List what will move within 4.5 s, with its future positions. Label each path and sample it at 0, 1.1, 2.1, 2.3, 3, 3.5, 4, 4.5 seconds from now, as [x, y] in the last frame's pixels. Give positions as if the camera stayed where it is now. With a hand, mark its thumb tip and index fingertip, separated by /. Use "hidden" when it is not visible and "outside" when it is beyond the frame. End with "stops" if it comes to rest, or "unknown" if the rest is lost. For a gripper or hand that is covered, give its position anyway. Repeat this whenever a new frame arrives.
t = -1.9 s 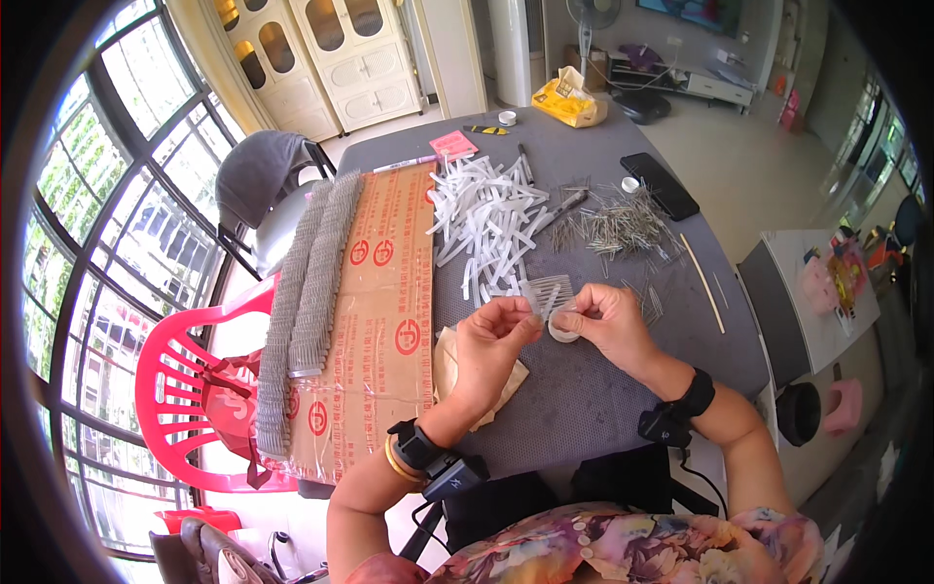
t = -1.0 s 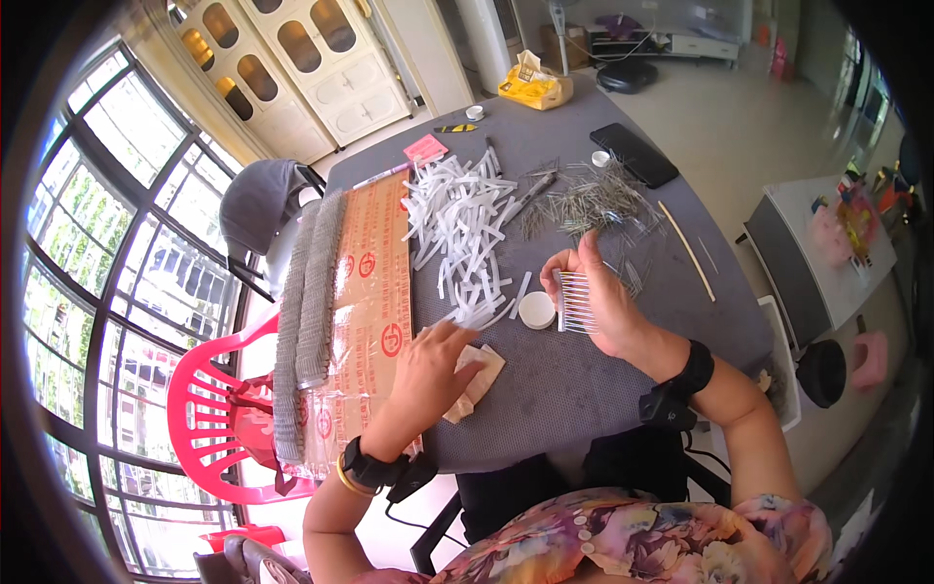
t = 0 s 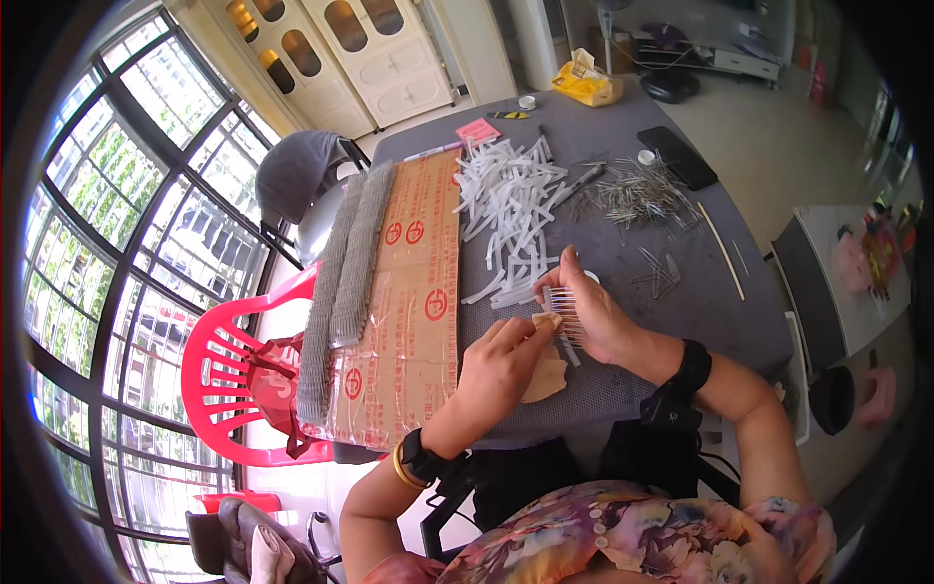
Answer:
white strip with metal comb teeth: [560, 311] [554, 293] [332, 355] [340, 357] [344, 352] [344, 351] [359, 333] hidden
beige cloth: [544, 365] [515, 376] stops
left hand: [533, 347]/[551, 321] [548, 315]/[545, 302] [335, 339]/[318, 335] [348, 346]/[320, 338] [360, 347]/[317, 319] [361, 347]/[314, 325] [381, 329]/[353, 296] [553, 351]/[567, 343]
right hand: [572, 246]/[539, 287] [625, 203]/[557, 232] [616, 238]/[595, 236] [611, 253]/[593, 248] [604, 271]/[591, 258] [604, 275]/[591, 260] [616, 248]/[604, 232] [653, 240]/[652, 225]

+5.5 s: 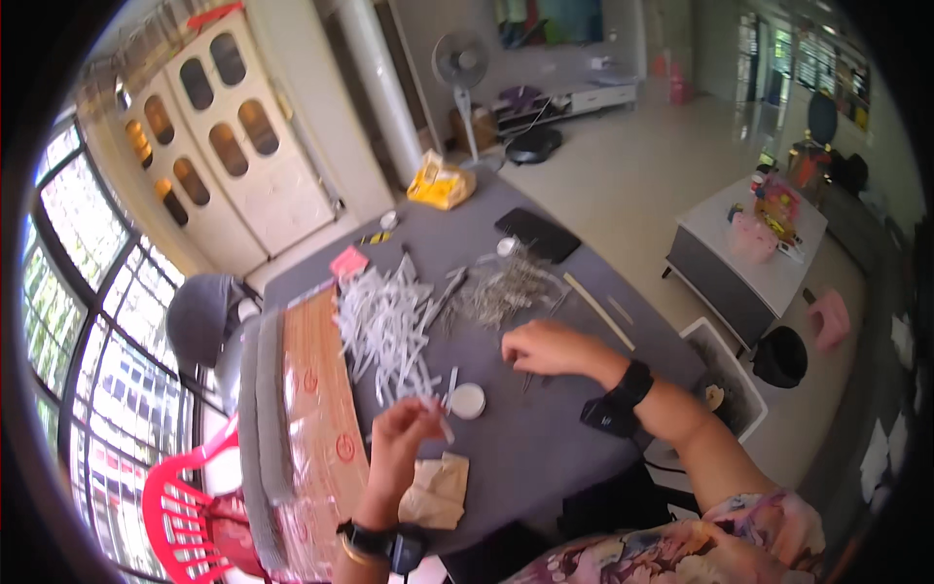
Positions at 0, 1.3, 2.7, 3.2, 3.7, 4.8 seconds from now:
thin metal pin: hidden hidden hidden hidden [494, 360] [468, 397]
right hand: [517, 361]/[511, 352] [471, 390]/[477, 383] [464, 391]/[467, 390] [497, 354]/[504, 342] [498, 352]/[506, 344] [473, 393]/[481, 383]

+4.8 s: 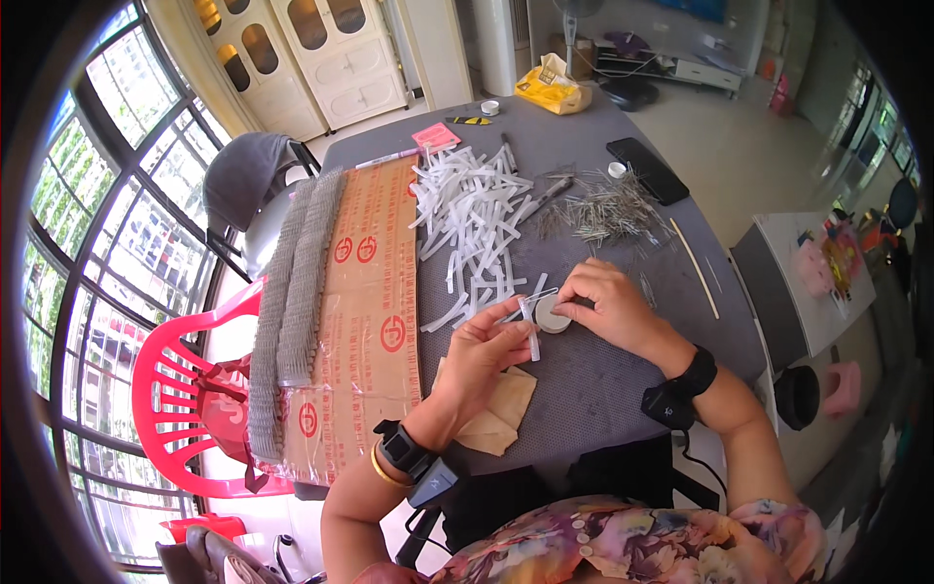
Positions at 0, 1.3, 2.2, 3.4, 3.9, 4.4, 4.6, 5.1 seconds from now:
thin metal pin: hidden hidden hidden [574, 287] [554, 310] [545, 305] stops
right hand: [560, 306]/[571, 298] [552, 299]/[556, 298] [616, 273]/[629, 254] [582, 287]/[587, 274] [561, 303]/[567, 297] [559, 303]/[560, 299] stops

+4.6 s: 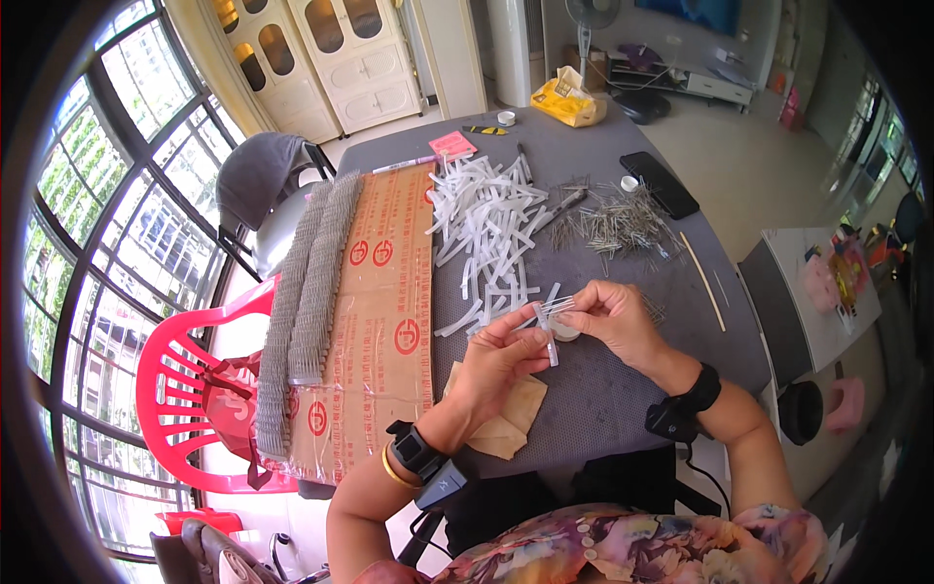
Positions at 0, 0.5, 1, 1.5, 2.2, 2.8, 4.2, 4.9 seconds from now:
white plastic strip: [547, 334] [545, 332] [540, 336] [539, 338] [525, 338] [530, 327] [545, 333] [539, 333]
thin metal pin: hidden hidden hidden hidden [607, 278] [593, 290] [559, 317] hidden
left hand: [538, 332]/[538, 305] [537, 328]/[536, 303] [535, 333]/[535, 307] [533, 333]/[531, 306] [523, 335]/[519, 309] [524, 324]/[521, 303] stops
right hand: [567, 312]/[570, 309] [569, 310]/[572, 312] [563, 317]/[567, 318] [638, 302]/[648, 292] [614, 278]/[617, 273] [597, 289]/[599, 290] [567, 315]/[574, 317] [626, 319]/[627, 308]

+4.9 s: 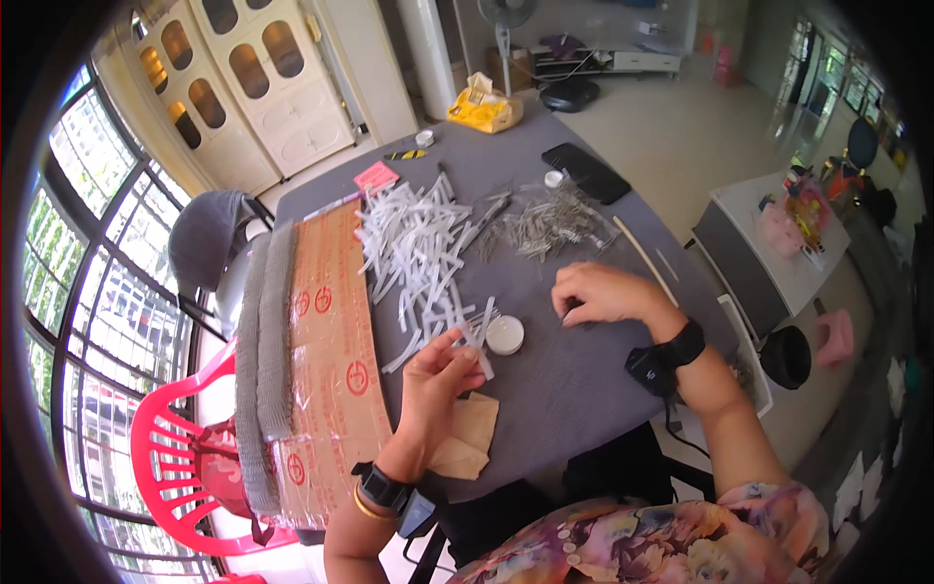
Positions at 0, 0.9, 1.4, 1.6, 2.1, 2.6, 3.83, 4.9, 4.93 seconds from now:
right hand: [568, 318]/[567, 308] [506, 326]/[511, 316] [507, 324]/[514, 322] [502, 332]/[509, 329] [502, 336]/[507, 333] [503, 331]/[508, 329] [601, 267]/[600, 264] [522, 296]/[519, 284] [522, 296]/[520, 285]

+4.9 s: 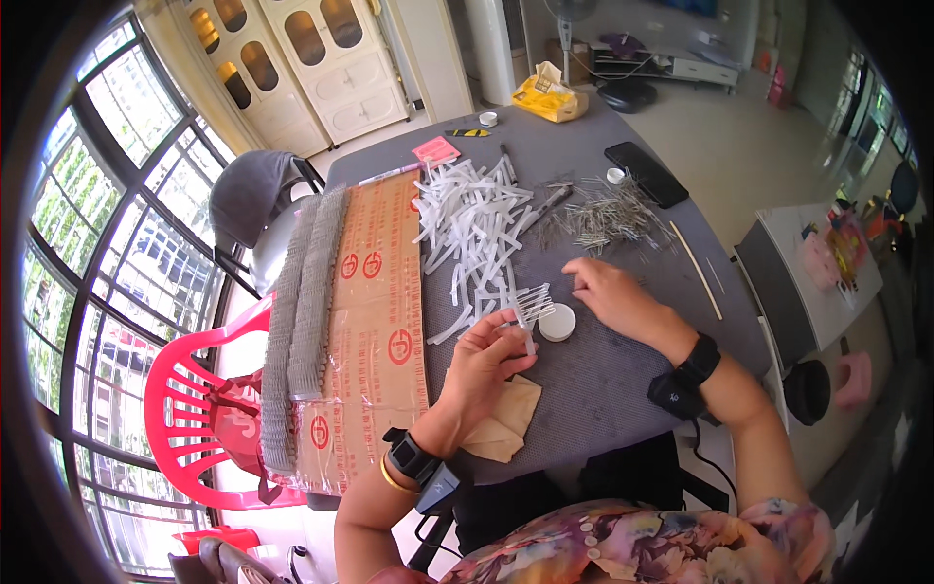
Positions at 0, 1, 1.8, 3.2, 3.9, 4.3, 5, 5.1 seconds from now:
thin metal pin: hidden [553, 303] [544, 320] hidden hidden hidden hidden hidden
thin metal pin: hidden hidden hidden hidden [561, 302] [556, 305] [547, 323] [547, 324]
left hand: [519, 331]/[517, 311] [518, 329]/[512, 304] [522, 330]/[518, 303] [512, 327]/[505, 301] [511, 326]/[503, 297] [514, 327]/[505, 295] [523, 327]/[514, 295] [521, 325]/[514, 295]
right hand: [579, 284]/[578, 273] [567, 298]/[568, 291] [556, 314]/[562, 315] [611, 312]/[617, 300] [572, 299]/[579, 293] [566, 306]/[572, 299] [558, 317]/[560, 315] [558, 317]/[560, 316]

